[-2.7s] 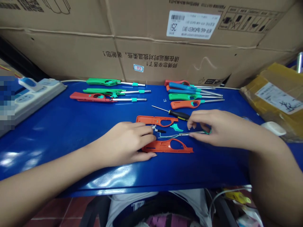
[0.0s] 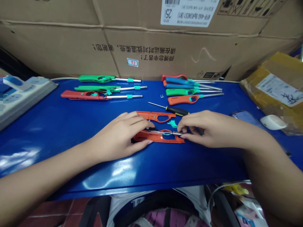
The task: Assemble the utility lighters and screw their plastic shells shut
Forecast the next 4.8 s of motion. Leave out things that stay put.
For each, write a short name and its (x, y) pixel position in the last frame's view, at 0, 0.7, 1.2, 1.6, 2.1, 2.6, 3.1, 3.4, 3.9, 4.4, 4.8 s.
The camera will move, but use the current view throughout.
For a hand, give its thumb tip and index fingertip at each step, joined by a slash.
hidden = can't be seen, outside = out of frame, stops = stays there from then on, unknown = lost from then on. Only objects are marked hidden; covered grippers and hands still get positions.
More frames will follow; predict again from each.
orange lighter shell half: (159, 137) (156, 133) (156, 132) (156, 132) (156, 133) (155, 132) (154, 132) (154, 132) (154, 132) stops
metal lighter barrel with wires and igniter: (178, 134) (181, 130) (182, 132) (182, 133) (182, 133) (182, 133) (167, 136) (168, 136) (167, 135) (166, 134) (169, 133)
left hand: (149, 141)/(154, 129) (147, 138)/(153, 125) (148, 137)/(150, 133) (148, 138)/(151, 133) (149, 138)/(151, 134) (148, 138)/(154, 131) (150, 138)/(152, 137) (150, 138)/(151, 137) (150, 138)/(153, 135) (153, 136)/(156, 135) (150, 134)/(154, 132)
right hand: (187, 135)/(181, 137) (187, 134)/(184, 133) (189, 132)/(188, 137) (188, 132)/(191, 138) (188, 131)/(192, 136) (183, 133)/(184, 134) (167, 134)/(168, 135) (169, 131)/(171, 133) (171, 139)/(172, 140) (167, 134)/(169, 136) (168, 137)/(168, 135)

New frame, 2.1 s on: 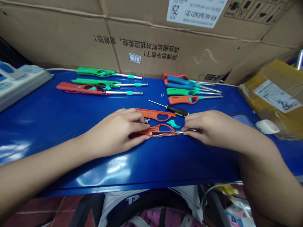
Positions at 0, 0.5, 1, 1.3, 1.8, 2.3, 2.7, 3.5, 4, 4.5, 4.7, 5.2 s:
teal plastic trigger: (173, 124) (173, 124) (173, 124) (173, 124) (173, 124) (173, 124) (173, 124) (173, 124) (161, 131) (159, 132) stops
metal lighter barrel with wires and igniter: (181, 132) (181, 132) (166, 135) (167, 135) (166, 134) (165, 133) (168, 132) (179, 134) (179, 136) (167, 139) stops
right hand: (187, 131)/(190, 137) (182, 133)/(183, 134) (166, 133)/(167, 134) (169, 130)/(170, 132) (170, 138)/(171, 139) (166, 133)/(168, 135) (167, 136)/(167, 134) (179, 128)/(180, 128) (171, 134)/(171, 138) (170, 137)/(171, 141) stops

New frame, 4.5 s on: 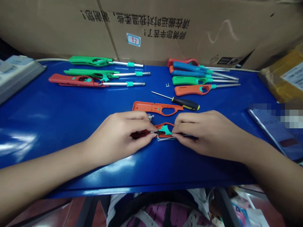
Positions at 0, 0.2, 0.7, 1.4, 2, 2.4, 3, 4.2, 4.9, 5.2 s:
left hand: (154, 133)/(157, 133) (155, 134)/(156, 135) (155, 134)/(159, 133) (155, 130)/(157, 128) (154, 129)/(157, 128) (154, 130)/(158, 129) (150, 130)/(157, 131) (157, 133)/(158, 130) (152, 136)/(163, 123) (153, 136)/(162, 129)

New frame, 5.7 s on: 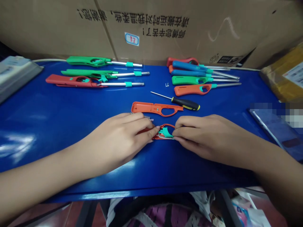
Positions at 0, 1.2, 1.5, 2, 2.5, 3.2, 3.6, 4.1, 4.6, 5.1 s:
metal lighter barrel with wires and igniter: (173, 138) (190, 135) (187, 134) (185, 134) stops
left hand: (153, 140)/(158, 132) (148, 139)/(169, 131) (148, 139)/(166, 131) (147, 138)/(166, 130) (149, 139)/(166, 129) (149, 139)/(166, 130) (153, 138)/(163, 126) (155, 138)/(161, 129) (154, 140)/(162, 130) (152, 139)/(162, 133)
right hand: (179, 138)/(178, 141) (191, 132)/(189, 128) (194, 132)/(193, 139) (195, 131)/(200, 141) (195, 131)/(202, 140) (191, 131)/(200, 136) (182, 135)/(180, 136) (183, 133)/(182, 136) (183, 133)/(182, 134) (181, 133)/(184, 135)

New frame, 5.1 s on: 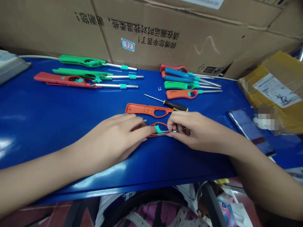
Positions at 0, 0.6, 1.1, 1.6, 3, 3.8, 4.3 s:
metal lighter barrel with wires and igniter: (175, 131) (170, 134) (168, 134) (168, 134) (177, 131) (170, 132) (169, 132)
clear gas tank with valve: (144, 120) (144, 120) (144, 120) (144, 120) (144, 120) (134, 119) (133, 120)
left hand: (145, 138)/(154, 133) (142, 139)/(155, 135) (144, 138)/(154, 133) (144, 139)/(154, 134) (148, 140)/(152, 132) (139, 123)/(140, 121) (136, 122)/(132, 120)
right hand: (171, 132)/(174, 134) (170, 137)/(173, 139) (172, 137)/(174, 142) (169, 137)/(174, 140) (178, 130)/(181, 131) (164, 136)/(161, 132) (164, 137)/(167, 136)

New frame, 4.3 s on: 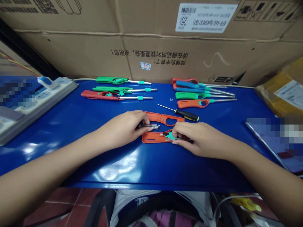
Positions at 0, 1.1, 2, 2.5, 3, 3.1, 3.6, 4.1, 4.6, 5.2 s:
metal lighter barrel with wires and igniter: (180, 138) (195, 137) (195, 137) (195, 137) (195, 137) (195, 137) (195, 137) (195, 137) hidden hidden
clear gas tank with valve: (149, 126) (159, 134) stops
left hand: (151, 127)/(148, 126) (163, 136)/(165, 135) stops
right hand: (175, 142)/(179, 142) (175, 136)/(173, 138) (175, 136)/(174, 139) (174, 135)/(172, 138) (174, 135)/(172, 139) (174, 136)/(172, 139) (174, 135)/(173, 139) (173, 134)/(172, 139) (172, 134)/(171, 137) (174, 132)/(171, 136)

